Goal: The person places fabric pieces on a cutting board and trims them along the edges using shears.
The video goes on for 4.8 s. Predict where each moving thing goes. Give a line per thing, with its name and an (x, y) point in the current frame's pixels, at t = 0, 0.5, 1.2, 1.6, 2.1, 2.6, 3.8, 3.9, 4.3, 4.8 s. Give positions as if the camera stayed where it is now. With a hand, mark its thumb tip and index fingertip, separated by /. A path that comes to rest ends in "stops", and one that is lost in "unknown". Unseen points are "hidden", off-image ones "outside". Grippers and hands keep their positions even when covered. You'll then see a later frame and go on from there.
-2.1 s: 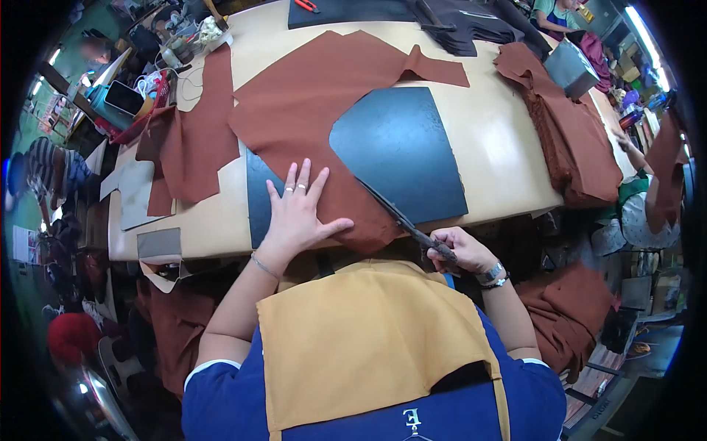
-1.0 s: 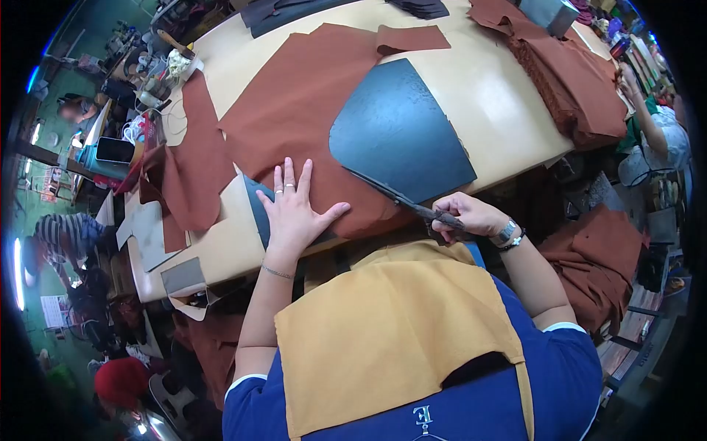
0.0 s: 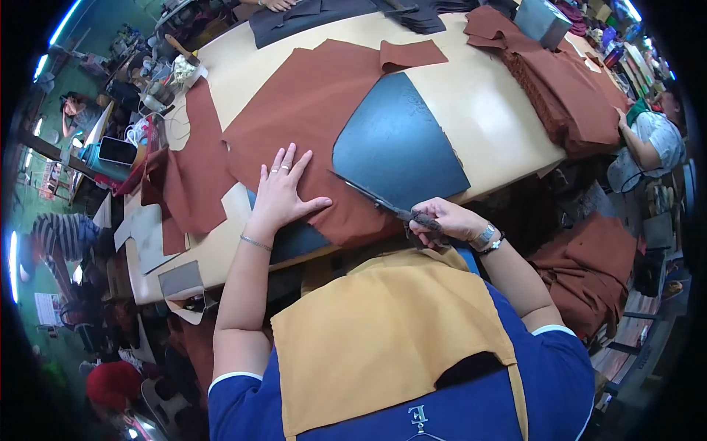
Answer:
large metal shears: (395, 211) (394, 211) (407, 214) (406, 213) (406, 213) (410, 212) stops
rust-brown fabric piece: (293, 127) (296, 132) (301, 140) (305, 134) hidden hidden (308, 140) stops
right hand: (411, 227)/(417, 232) (412, 229)/(419, 233) (427, 238)/(434, 243) (422, 230)/(427, 238) (420, 230)/(426, 238) (426, 229)/(432, 237) (424, 230)/(429, 239) (424, 231)/(429, 239) (421, 232)/(425, 240) (421, 229)/(422, 239)

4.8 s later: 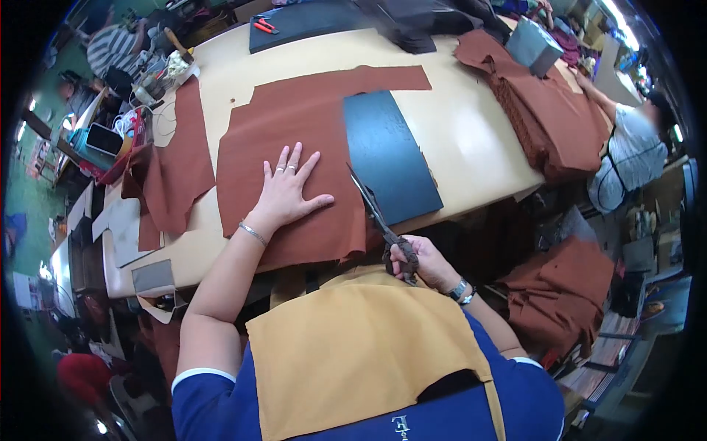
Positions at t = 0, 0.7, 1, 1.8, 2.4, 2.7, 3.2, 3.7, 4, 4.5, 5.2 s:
rust-brown fabric piece: (289, 149) hidden hidden hidden hidden hidden hidden (305, 169) (309, 174) (314, 181) (320, 189)
right hand: (391, 246)/(391, 255) (389, 237)/(391, 247) (392, 241)/(392, 250) (395, 241)/(397, 249) (399, 240)/(401, 249) (395, 232)/(398, 245) (394, 232)/(397, 242) (397, 230)/(399, 243) (396, 236)/(397, 246) (393, 233)/(397, 243) (395, 240)/(399, 248)

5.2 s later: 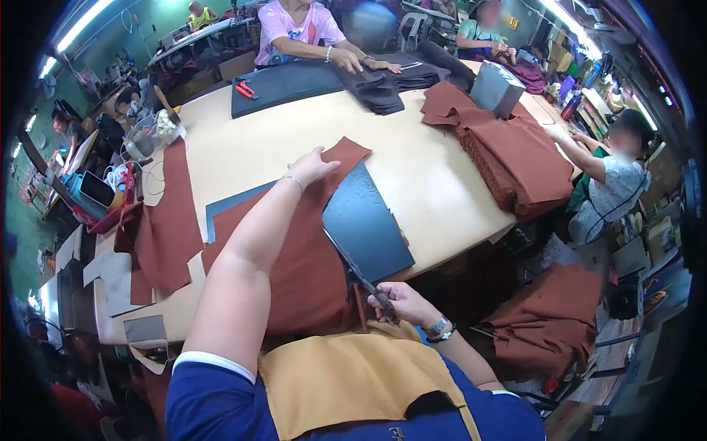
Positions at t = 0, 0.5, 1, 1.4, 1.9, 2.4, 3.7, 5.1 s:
rust-brown fabric piece: (300, 254) (288, 260) (288, 265) (287, 268) (296, 273) (304, 274) (301, 274) (313, 266)
left hand: (338, 162)/(319, 146) (305, 236)/(308, 187) unknown
right hand: (369, 299)/(375, 305) (371, 294)/(376, 303) (375, 291)/(377, 299) (389, 294)/(390, 308) (369, 290)/(370, 299) (369, 293)/(371, 301) (369, 288)/(372, 296) (371, 294)/(371, 302)

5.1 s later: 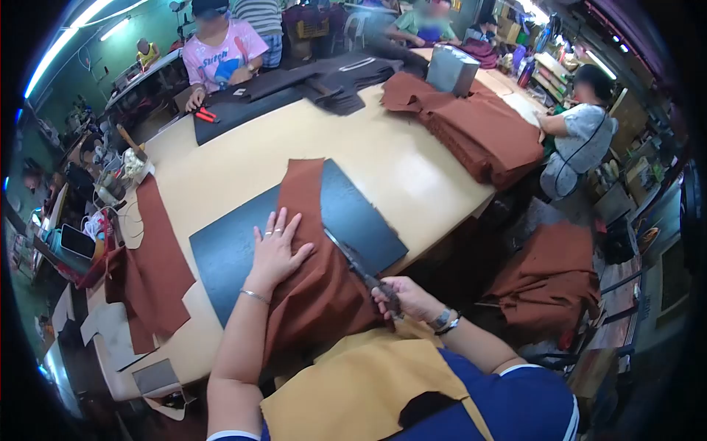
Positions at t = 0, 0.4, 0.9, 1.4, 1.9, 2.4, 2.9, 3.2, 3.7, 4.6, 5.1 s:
large metal shears: (362, 271) (361, 272) (363, 271) (362, 273) (354, 276) (351, 273) (380, 253) (381, 259) (387, 262) (382, 272) (361, 265)
rust-brown fabric piece: (309, 276) (307, 284) (309, 282) (311, 280) (313, 284) (319, 281) (311, 293) (287, 286) (271, 285) (235, 285) (228, 277)
right hand: (373, 289)/(376, 298) (369, 287)/(373, 297) (373, 286)/(377, 293) (369, 287)/(373, 296) (359, 289)/(361, 300) (355, 290)/(353, 296) (390, 266)/(382, 280) (392, 275)/(387, 288) (408, 266)/(389, 288) (411, 278)/(399, 304) (381, 270)/(372, 293)

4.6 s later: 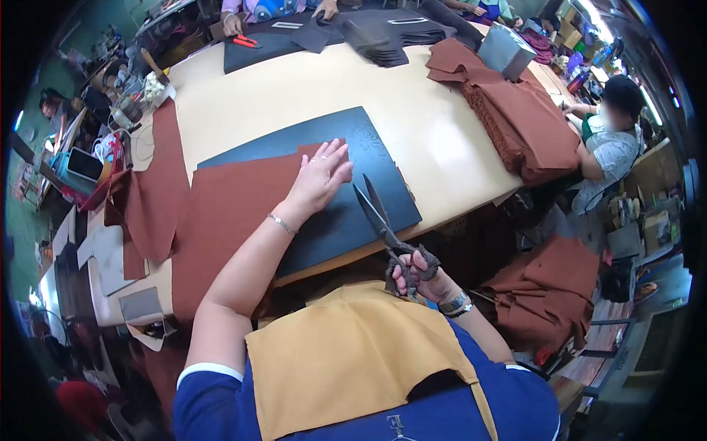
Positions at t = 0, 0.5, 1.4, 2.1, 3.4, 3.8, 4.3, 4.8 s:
large metal shears: (390, 237) (370, 224) (379, 228) (382, 234) (386, 220) (387, 217) (398, 221) (399, 220)
rust-brown fabric piece: (234, 220) (229, 211) (229, 217) hidden (237, 215) (236, 215) (255, 231) (231, 236)
left hand: (347, 169)/(342, 151) (326, 184)/(331, 168) (342, 203)/(340, 174) unknown
right hand: (418, 250)/(399, 274) (389, 234)/(374, 256) (384, 242)/(378, 261) (380, 254)/(381, 267) (384, 234)/(385, 251) (385, 233)/(386, 249) (399, 234)/(395, 247) (400, 235)/(396, 245)

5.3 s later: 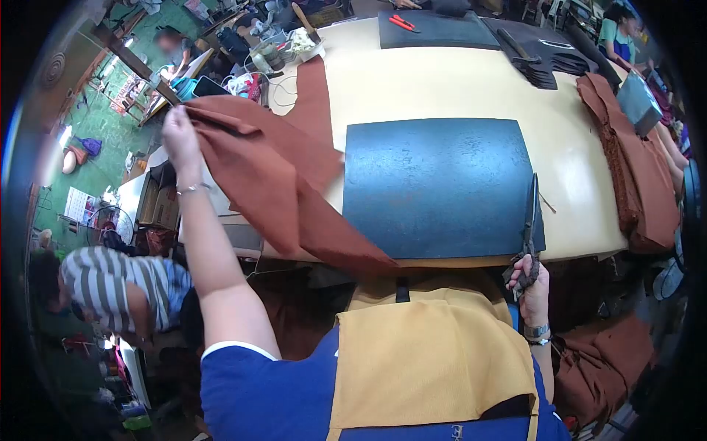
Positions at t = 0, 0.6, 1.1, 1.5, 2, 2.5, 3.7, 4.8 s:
large metal shears: (529, 243) (579, 210) (584, 202) stops
rust-brown fabric piece: (265, 182) (278, 155) (262, 167) stops
rust-brown fabric piece: hidden (616, 367) (616, 367) (621, 362) (623, 357) (651, 304) (466, 176) (448, 184)
left hand: (187, 108)/(189, 110) (272, 163)/(248, 163) (403, 190)/(394, 156) (428, 216)/(428, 185) (429, 217)/(429, 185) (433, 217)/(428, 184) (423, 156)/(428, 150) (400, 134)/(382, 106)
right hand: (530, 256)/(519, 266) (576, 232)/(576, 238) (614, 291)/(617, 291) (609, 352)/(611, 348) (616, 352)/(615, 350) (660, 259)/(663, 254) (522, 216)/(523, 209) (469, 212)/(481, 180)

